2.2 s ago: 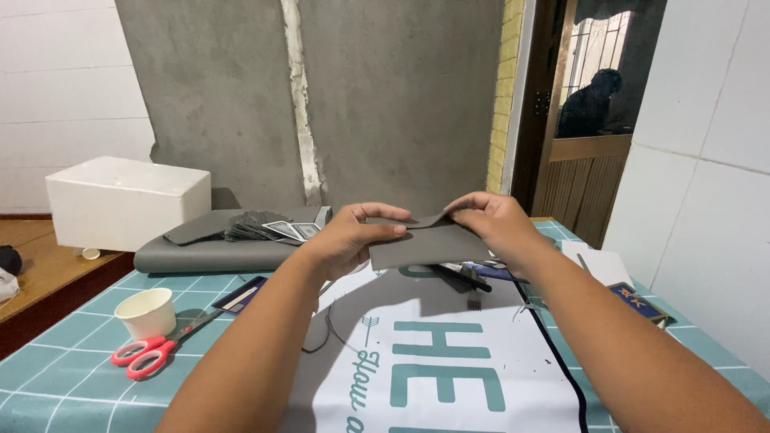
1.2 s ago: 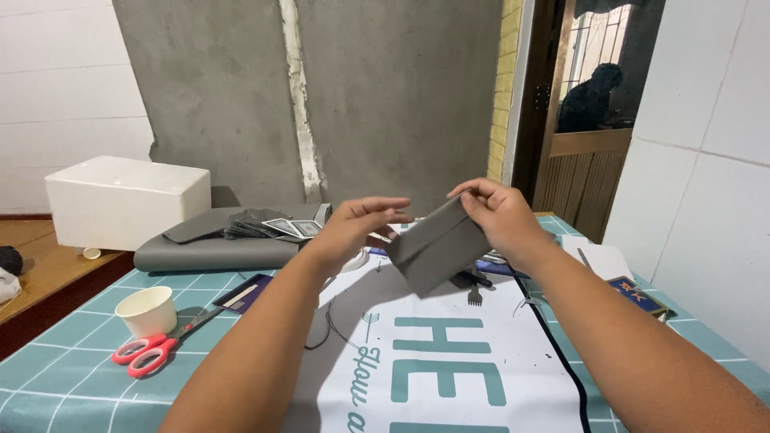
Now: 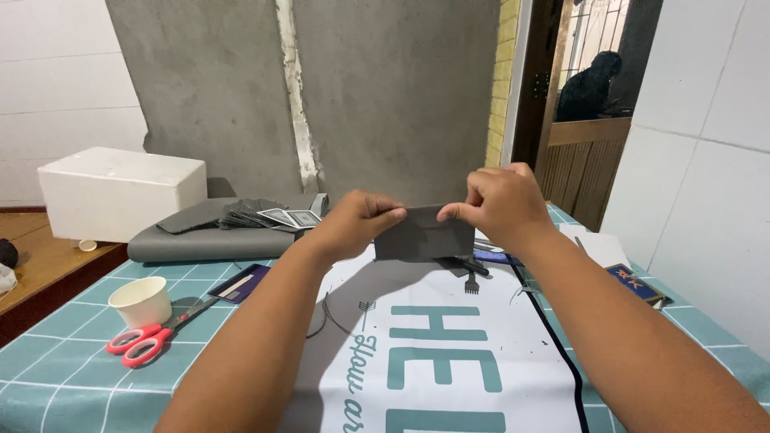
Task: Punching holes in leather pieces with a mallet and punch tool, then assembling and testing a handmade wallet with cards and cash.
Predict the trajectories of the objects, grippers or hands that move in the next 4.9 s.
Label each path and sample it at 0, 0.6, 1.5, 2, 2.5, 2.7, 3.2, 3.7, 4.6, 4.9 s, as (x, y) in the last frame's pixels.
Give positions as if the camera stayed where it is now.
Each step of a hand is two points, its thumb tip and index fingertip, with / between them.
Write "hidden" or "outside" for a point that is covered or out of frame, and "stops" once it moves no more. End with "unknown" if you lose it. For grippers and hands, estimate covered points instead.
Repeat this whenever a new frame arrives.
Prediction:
grey leather wallet: (423, 235) (425, 231) (425, 209) outside (405, 198) (406, 195) (408, 203) (403, 212) (407, 234) (407, 234)
stack of grey leather pieces: (250, 214) (250, 214) (250, 214) (250, 214) (250, 214) (250, 214) (277, 218) (276, 221) (252, 214) (252, 214)
left hand: (401, 215)/(410, 216) (400, 213)/(410, 212) (402, 204)/(404, 190) (377, 180)/(377, 177) (261, 140)/(260, 144) (254, 156)/(239, 164) (275, 220)/(242, 212) (264, 223)/(248, 215) (222, 174)/(191, 203) (272, 191)/(231, 194)
right hand: (440, 209)/(471, 211) (451, 197)/(471, 195) (454, 189)/(456, 201) (588, 14)/(579, 28) (437, 175)/(438, 184) (436, 174)/(438, 185) (434, 179)/(437, 190) (428, 183)/(431, 194) (428, 206)/(428, 219) (428, 204)/(427, 217)

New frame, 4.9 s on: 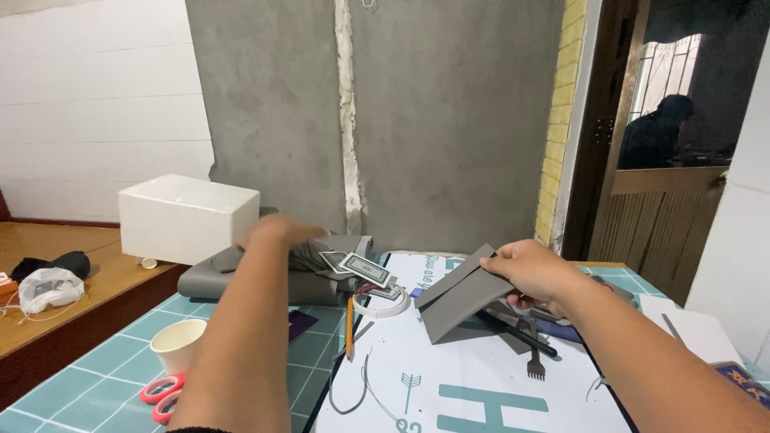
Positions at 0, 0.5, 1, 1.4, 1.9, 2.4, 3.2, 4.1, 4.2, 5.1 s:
grey leather wallet: (463, 295) (462, 295) (463, 295) (459, 298) (468, 314) (481, 357) stops
stack of grey leather pieces: (306, 256) (314, 259) (288, 234) (280, 235) (296, 180) (454, 244) (478, 324) (484, 338) (483, 343) (481, 256)
left hand: (323, 234)/(283, 234) (318, 257)/(299, 246) (301, 233)/(278, 216) (297, 232)/(259, 214) (310, 169)/(260, 165) (459, 227)/(434, 213) (475, 355)/(477, 310) (468, 375)/(476, 315) (468, 377)/(477, 314) (476, 268)/(463, 254)
right hand: (487, 261)/(485, 275) (485, 262)/(484, 275) (484, 263)/(483, 276) (482, 266)/(483, 282) (491, 292)/(508, 296) (460, 245)/(479, 239) (491, 350)/(477, 295) (510, 379)/(480, 313) (511, 380)/(481, 314) (480, 299)/(493, 280)

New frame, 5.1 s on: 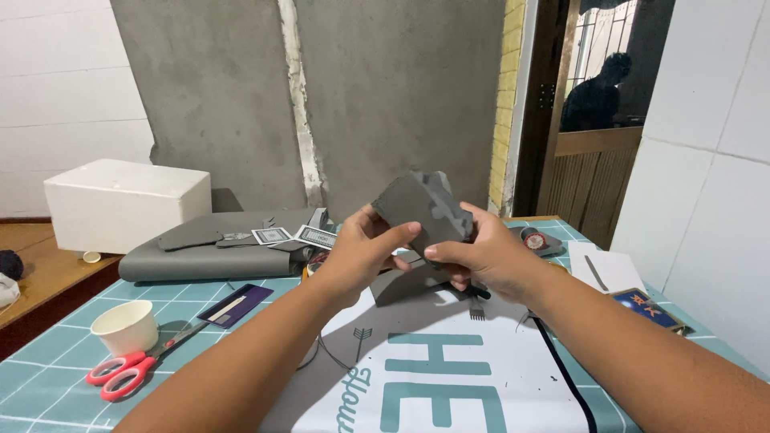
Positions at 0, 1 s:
grey leather wallet: (409, 283) (377, 326)
stack of grey leather pieces: (423, 213) (310, 180)
left hand: (418, 224)/(410, 214) (313, 179)/(298, 190)
right hand: (424, 254)/(437, 235) (401, 329)/(409, 321)

